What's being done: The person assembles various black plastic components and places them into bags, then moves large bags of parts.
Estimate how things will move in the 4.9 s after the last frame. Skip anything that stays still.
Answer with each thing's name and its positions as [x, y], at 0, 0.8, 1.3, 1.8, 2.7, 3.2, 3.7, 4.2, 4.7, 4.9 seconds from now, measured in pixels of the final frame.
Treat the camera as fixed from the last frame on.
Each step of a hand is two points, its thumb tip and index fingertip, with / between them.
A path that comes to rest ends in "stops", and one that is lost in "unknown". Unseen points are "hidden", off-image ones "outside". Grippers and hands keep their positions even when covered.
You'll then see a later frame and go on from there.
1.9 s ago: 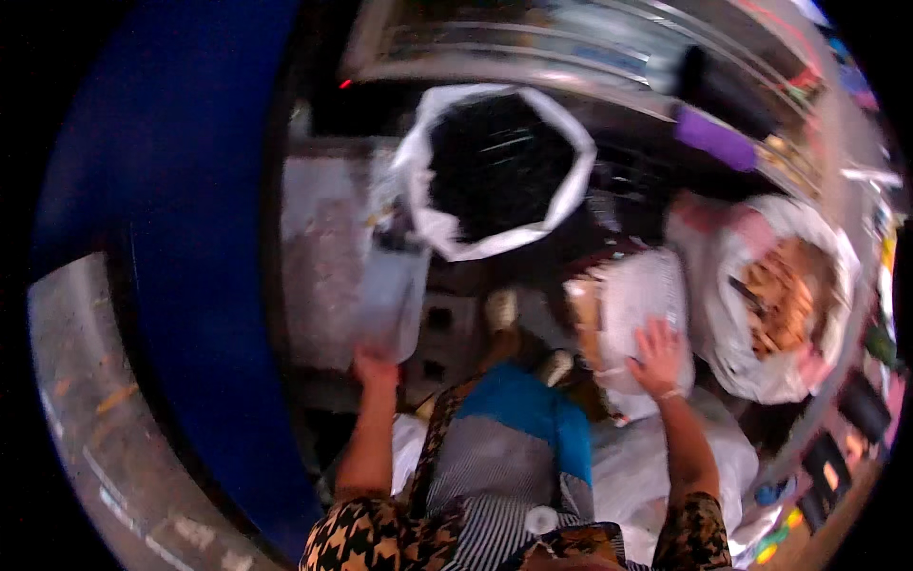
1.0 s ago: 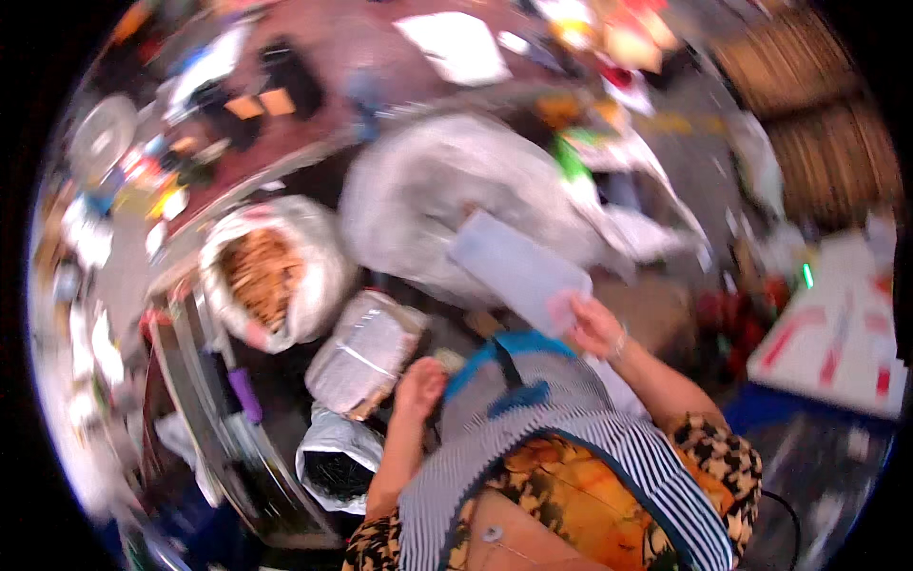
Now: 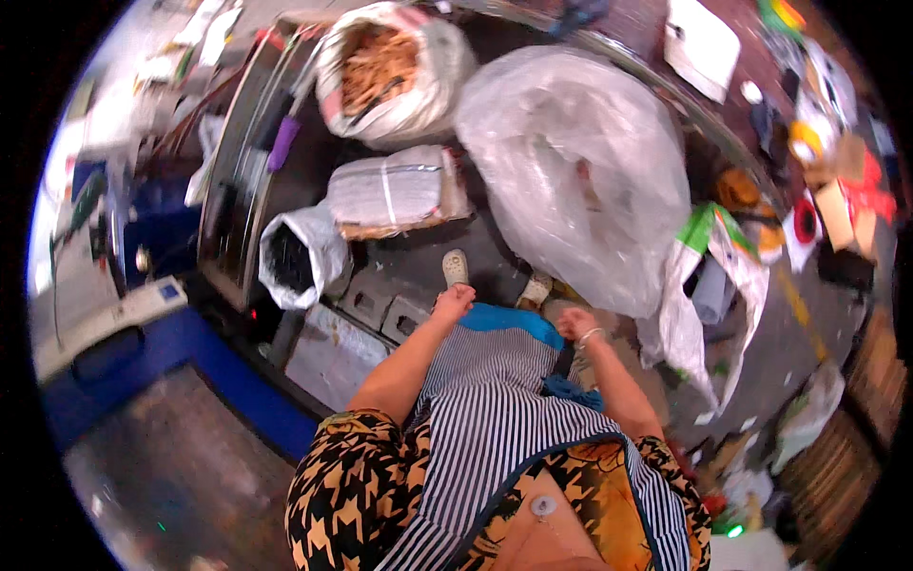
stool with strapped grey cushion: [395, 191] [398, 192] [426, 216] [417, 214] hidden hidden hidden hidden hidden hidden
black plastic jug: [218, 214] [218, 214] [218, 214] [218, 214] [218, 214] [233, 216] [221, 227] [222, 214] [226, 212] [254, 205]
left hand: [470, 291]/[471, 291] [362, 211]/[358, 221] [428, 268]/[423, 272] [313, 289]/[316, 286] [248, 214]/[241, 212] [208, 248]/[205, 260] [233, 240]/[238, 240] [236, 236]/[240, 227] [238, 237]/[238, 229] [265, 224]/[268, 218]
right hand: [567, 313]/[564, 315] [456, 216]/[467, 221] [449, 234]/[464, 214] [400, 251]/[433, 225] [358, 160]/[368, 158] [338, 132]/[340, 124] [355, 154]/[356, 144] [338, 160]/[332, 153] [301, 162]/[296, 157] [312, 152]/[309, 148]

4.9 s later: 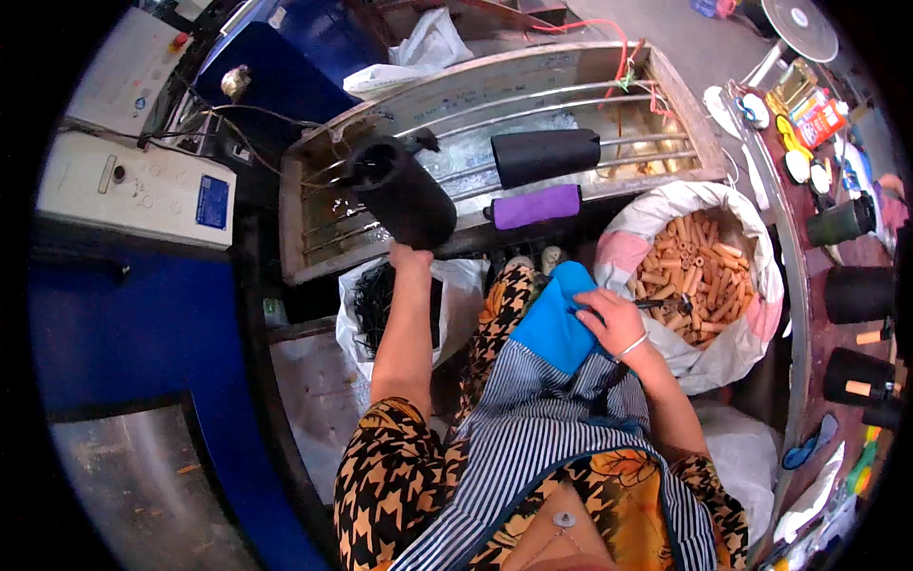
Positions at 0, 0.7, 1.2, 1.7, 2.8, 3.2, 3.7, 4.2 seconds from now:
black plastic jug: [401, 193] [483, 210] [672, 318] [764, 325] [701, 253] [673, 274] [686, 297] [634, 292]
blue and grey cloth: [809, 441] [809, 441] [809, 441] [778, 370] [702, 317] [713, 303] [681, 248] [677, 238]
left hand: [392, 232]/[399, 224] [450, 206]/[453, 195] [655, 277]/[661, 254] [724, 321]/[739, 308] [652, 208]/[638, 200] [636, 223]/[629, 202] [637, 287]/[651, 265] [585, 273]/[589, 249]
right hand: [578, 317]/[577, 302] [552, 228]/[573, 205] [782, 336]/[796, 323] [770, 389]/[775, 379] [744, 278]/[743, 250] [752, 274]/[738, 264] [686, 290]/[699, 280] [695, 275]/[707, 265]

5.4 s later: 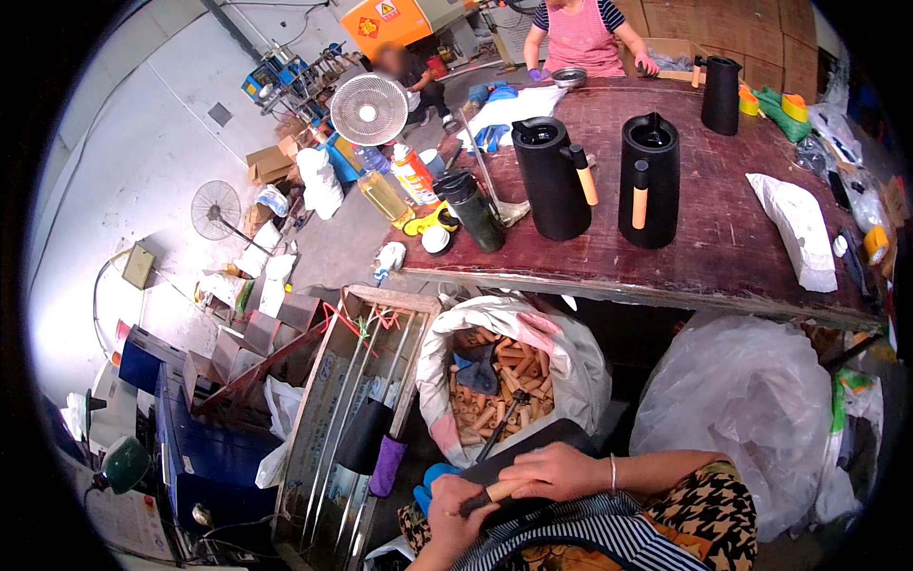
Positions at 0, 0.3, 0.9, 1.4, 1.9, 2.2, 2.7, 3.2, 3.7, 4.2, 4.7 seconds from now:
black plastic jug: [525, 457] [512, 473] [596, 479] [561, 483] [639, 459] [636, 450] [633, 452] [590, 449] [455, 440] [390, 495] [384, 513]
wooden handle: [504, 490] [515, 498] [550, 488] [496, 472] [595, 458] [590, 450] [585, 459] [555, 447] [404, 439] [349, 499] [336, 516]
round black plastic base: hidden hidden hidden hidden hidden hidden hidden [704, 406] [586, 457] [482, 498] [475, 495]
large clear plastic bag: [735, 414] [735, 414] [735, 414] [713, 406] [704, 411] [702, 402] [694, 390] stops
left hand: [499, 504]/[478, 491] [509, 512]/[492, 498] [519, 504]/[509, 483] [475, 489]/[465, 472] [568, 473]/[569, 457] [569, 467]/[568, 449] [562, 479]/[558, 460] [528, 474]/[518, 459] [399, 468]/[385, 461] [346, 520]/[338, 518] [334, 534]/[328, 531]
right hand: [519, 494]/[503, 477] [520, 500]/[512, 502] [616, 476]/[617, 461] [645, 400]/[657, 389] [615, 426]/[604, 424] [712, 372]/[713, 364] [705, 409]/[709, 395] [700, 418]/[704, 412] [607, 463]/[605, 456] [517, 505]/[494, 500] [495, 523]/[469, 505]

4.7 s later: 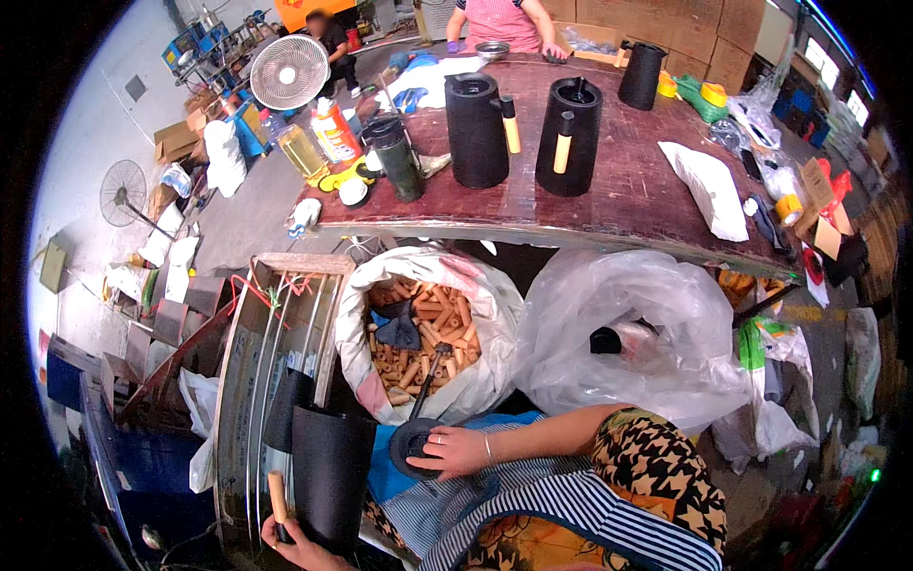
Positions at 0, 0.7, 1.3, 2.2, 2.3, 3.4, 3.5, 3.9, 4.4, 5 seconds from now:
black plastic jug: [331, 478] [349, 460] [349, 452] [551, 173] [566, 172] [532, 75] stops
black plastic jug: [287, 408] [287, 408] [287, 408] [287, 408] [287, 408] [257, 407] [268, 390] [285, 367] [299, 356] [298, 352]
wooden handle: [278, 495] [308, 465] [408, 481] [519, 218] [539, 209] hidden hidden hidden hidden hidden
round black plastic base: [417, 448] [396, 402] [430, 380] hidden hidden hidden hidden hidden hidden hidden
left hand: [282, 517]/[274, 516] [295, 490]/[290, 486] [416, 521]/[418, 512] [275, 448]/[260, 451] [270, 458]/[258, 463] [276, 442]/[274, 426] [281, 428]/[280, 411] [300, 403]/[284, 407] [308, 328]/[288, 305] [309, 328]/[295, 314]
right hand: [444, 477]/[414, 460] [435, 431]/[400, 395] [410, 357]/[391, 376] [598, 190]/[594, 197] [609, 179]/[603, 187] [356, 390]/[339, 386] [331, 389]/[304, 375] [301, 368]/[285, 360] [371, 427]/[355, 422] [327, 433]/[318, 426]

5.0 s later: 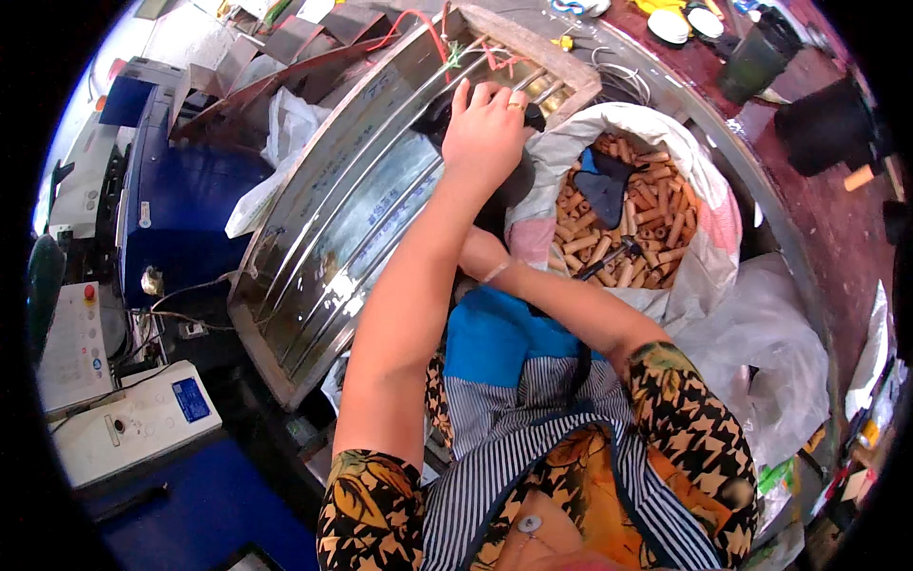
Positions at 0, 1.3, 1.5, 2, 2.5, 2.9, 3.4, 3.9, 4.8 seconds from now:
black plastic jug: [492, 150] [724, 279] [669, 210] [586, 104] [569, 122] [603, 270] [304, 270] [604, 367] [713, 430]
purple cloth: hidden [678, 101] [727, 175] [509, 173] [586, 257] [614, 284] [633, 303] stops
wooden handle: hidden hidden hidden hidden hidden hidden hidden [639, 239] [426, 226]
left hand: [529, 129]/[520, 101] [569, 248]/[555, 247] [450, 176]/[428, 170] [409, 164]/[439, 150] [469, 171]/[493, 150] [453, 228]/[478, 225] [220, 262]/[210, 260] [453, 280]/[442, 257] [584, 362]/[618, 350]
right hand: [446, 249]/[438, 234] [666, 96]/[662, 86] [722, 153]/[715, 154] [514, 192]/[496, 156] [602, 175]/[549, 155] [661, 176]/[618, 146] [630, 252]/[634, 239] [638, 250]/[649, 226] [619, 382]/[621, 359]

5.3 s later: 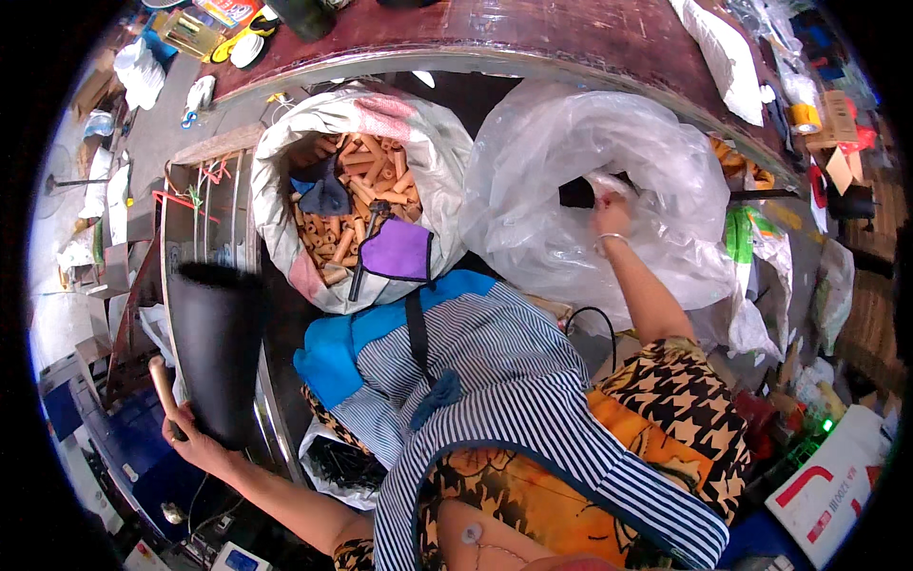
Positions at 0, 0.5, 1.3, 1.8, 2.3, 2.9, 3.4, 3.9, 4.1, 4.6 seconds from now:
black plastic jug: [218, 350] [172, 448] [337, 318] [257, 386] [272, 433] [290, 350] [276, 292] outside outside outside
wooden handle: [164, 390] [160, 500] [262, 329] [214, 396] [230, 366] [237, 366] [394, 267] outside outside outside
round black plastic base: hidden [575, 203] [406, 194] [311, 268] [331, 370] [378, 228] hidden hidden hidden hidden
left hand: [172, 410]/[173, 406] [175, 501]/[169, 472] [269, 355]/[250, 357] [229, 406]/[223, 405] [227, 380]/[240, 384] [289, 400]/[246, 401] [328, 325]/[320, 304] [385, 297]/[377, 297] [377, 299]/[371, 301] [369, 292]/[367, 294]
right hand: [600, 195]/[605, 196] [578, 201]/[606, 193] [408, 178]/[397, 158] [365, 304]/[318, 244] [415, 453]/[342, 394] [388, 214]/[353, 212] [400, 285]/[396, 243] outside outside [340, 13]/outside

